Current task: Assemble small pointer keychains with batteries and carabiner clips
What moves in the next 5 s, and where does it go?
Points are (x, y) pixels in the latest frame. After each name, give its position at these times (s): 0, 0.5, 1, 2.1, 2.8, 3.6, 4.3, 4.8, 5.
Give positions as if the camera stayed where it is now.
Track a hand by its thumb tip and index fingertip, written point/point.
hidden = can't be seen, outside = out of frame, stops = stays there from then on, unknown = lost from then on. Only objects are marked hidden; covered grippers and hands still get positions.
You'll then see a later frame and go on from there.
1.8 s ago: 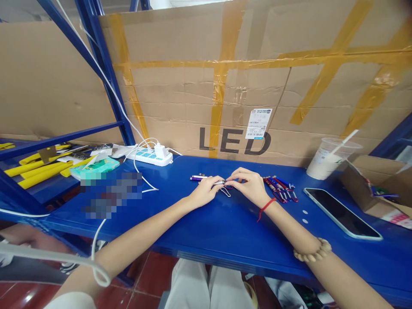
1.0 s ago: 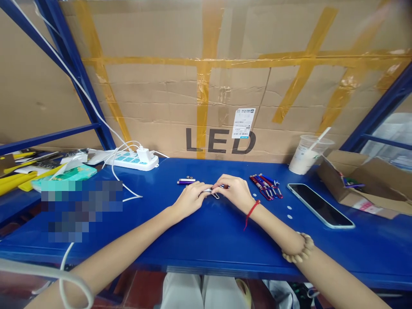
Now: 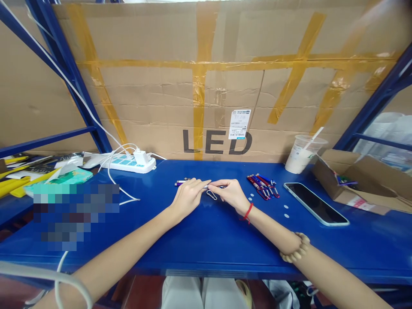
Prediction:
silver pointer barrel: (205, 186) (205, 185) (203, 182) (196, 183) (196, 180) (200, 182) (207, 185) (206, 183) (205, 182)
blue pointer cap with carabiner: (212, 193) (212, 192) (212, 193) (215, 189) (212, 188) (212, 188) (212, 180) stops
left hand: (204, 186)/(211, 181) (203, 184)/(210, 178) (205, 183)/(210, 175) (207, 181)/(198, 186) (205, 177)/(196, 185) (207, 180)/(199, 187) (206, 183)/(207, 187) (205, 181)/(206, 185) (204, 179)/(205, 183)
right hand: (207, 185)/(207, 186) (207, 183)/(207, 183) (209, 178)/(207, 182) (211, 190)/(209, 192) (208, 187)/(204, 186) (208, 188)/(211, 196) (213, 177)/(212, 185) (211, 178)/(212, 186) (210, 180)/(211, 186)

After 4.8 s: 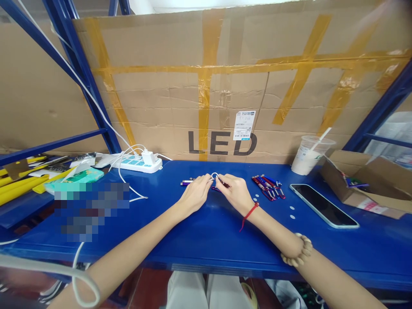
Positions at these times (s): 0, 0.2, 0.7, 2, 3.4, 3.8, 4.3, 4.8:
silver pointer barrel: (211, 183) (210, 182) (209, 180) (194, 181) (211, 181) (209, 195) stops
blue pointer cap with carabiner: (216, 179) (215, 179) (217, 181) (223, 188) stops
left hand: (211, 181)/(211, 185) (209, 179)/(210, 183) (209, 182)/(211, 182) (196, 178)/(198, 175) (210, 183)/(214, 183) (217, 198)/(213, 199) stops
right hand: (216, 178)/(217, 186) (215, 180)/(215, 186) (212, 183)/(211, 174) (257, 166)/(254, 163) (249, 192)/(252, 186) (250, 194)/(248, 193) (238, 191)/(240, 193) (256, 201)/(256, 197)

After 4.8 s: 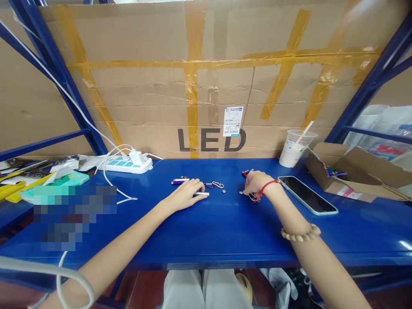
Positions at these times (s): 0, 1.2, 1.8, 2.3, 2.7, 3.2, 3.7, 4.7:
silver carabiner clip: hidden (207, 177) (201, 185) (201, 183) (202, 176) (233, 174) (230, 182) (230, 182)
left hand: (209, 194)/(204, 195) (203, 177)/(204, 184) (200, 181)/(201, 190) (201, 178)/(203, 184) (207, 182)/(206, 181) (205, 185)/(205, 185) (205, 189)/(203, 189) (205, 189)/(207, 187)
right hand: (246, 195)/(246, 192) (209, 180)/(206, 175) (204, 189)/(204, 189) (203, 185)/(205, 187) (203, 181)/(204, 180) (234, 175)/(237, 182) (238, 193)/(237, 190) (219, 190)/(219, 190)

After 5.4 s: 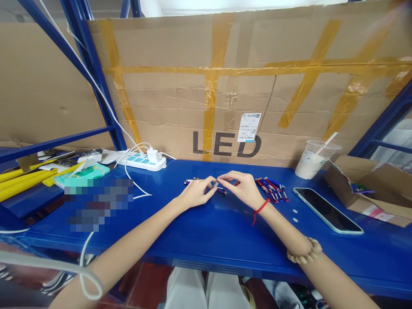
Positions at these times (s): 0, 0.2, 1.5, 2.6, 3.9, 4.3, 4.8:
button battery: (249, 198) (249, 198) (249, 198) (238, 199) (218, 179) (216, 179) (215, 180)
right hand: (220, 180)/(217, 181) (221, 181)/(218, 182) (242, 188)/(244, 188) (239, 200)/(241, 202) (222, 181)/(220, 182) stops

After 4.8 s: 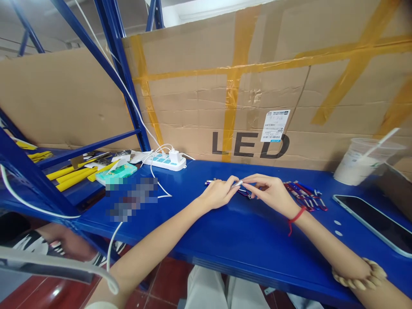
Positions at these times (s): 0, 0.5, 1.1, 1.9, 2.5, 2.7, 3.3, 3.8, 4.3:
silver pointer barrel: (236, 185) (236, 189) (234, 185) (235, 183) (232, 182) (229, 180) (234, 182) (234, 184) (226, 175)
button battery: hidden hidden (291, 214) (267, 204) (247, 202) (245, 202) (242, 180) (239, 183) hidden
left hand: (239, 188)/(238, 183) (239, 192)/(238, 188) (238, 187)/(237, 184) (239, 186)/(237, 184) (236, 183)/(235, 183) (233, 181)/(233, 180) (235, 185)/(237, 183) (237, 186)/(239, 185) (229, 176)/(230, 174)
right hand: (245, 185)/(241, 186) (241, 190)/(242, 191) (289, 216)/(295, 212) (269, 207)/(270, 203) (247, 203)/(247, 202) (245, 202)/(246, 202) (244, 182)/(241, 182) (242, 185)/(239, 186) (231, 202)/(234, 201)

